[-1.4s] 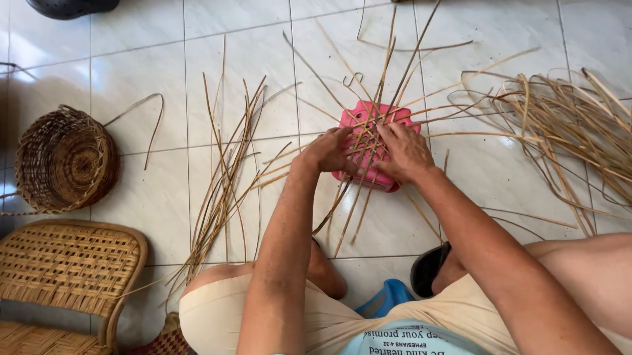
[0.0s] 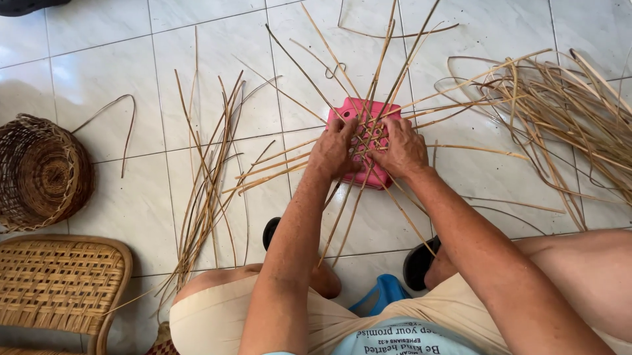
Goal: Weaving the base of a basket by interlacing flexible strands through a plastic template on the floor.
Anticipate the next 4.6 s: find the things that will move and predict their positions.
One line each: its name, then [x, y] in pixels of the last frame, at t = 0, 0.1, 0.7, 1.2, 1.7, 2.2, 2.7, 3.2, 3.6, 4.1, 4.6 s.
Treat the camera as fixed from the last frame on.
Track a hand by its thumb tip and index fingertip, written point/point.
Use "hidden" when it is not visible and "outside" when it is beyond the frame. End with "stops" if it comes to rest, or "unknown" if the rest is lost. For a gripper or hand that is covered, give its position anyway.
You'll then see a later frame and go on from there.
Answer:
left hand: [361, 170]/[357, 122] [362, 167]/[357, 121] [365, 166]/[357, 118] [361, 165]/[363, 121] [363, 164]/[363, 123] [351, 155]/[348, 131] [359, 161]/[355, 132] [360, 157]/[359, 135] [361, 156]/[359, 134] [361, 154]/[360, 136] [358, 141]/[355, 133]
right hand: [369, 154]/[382, 121] [370, 153]/[380, 123] [370, 153]/[376, 126] [370, 153]/[375, 127] [370, 153]/[375, 128] [381, 146]/[376, 126] [377, 154]/[372, 126] [377, 150]/[373, 129] [368, 152]/[373, 129] [369, 150]/[373, 129] [362, 144]/[375, 129]

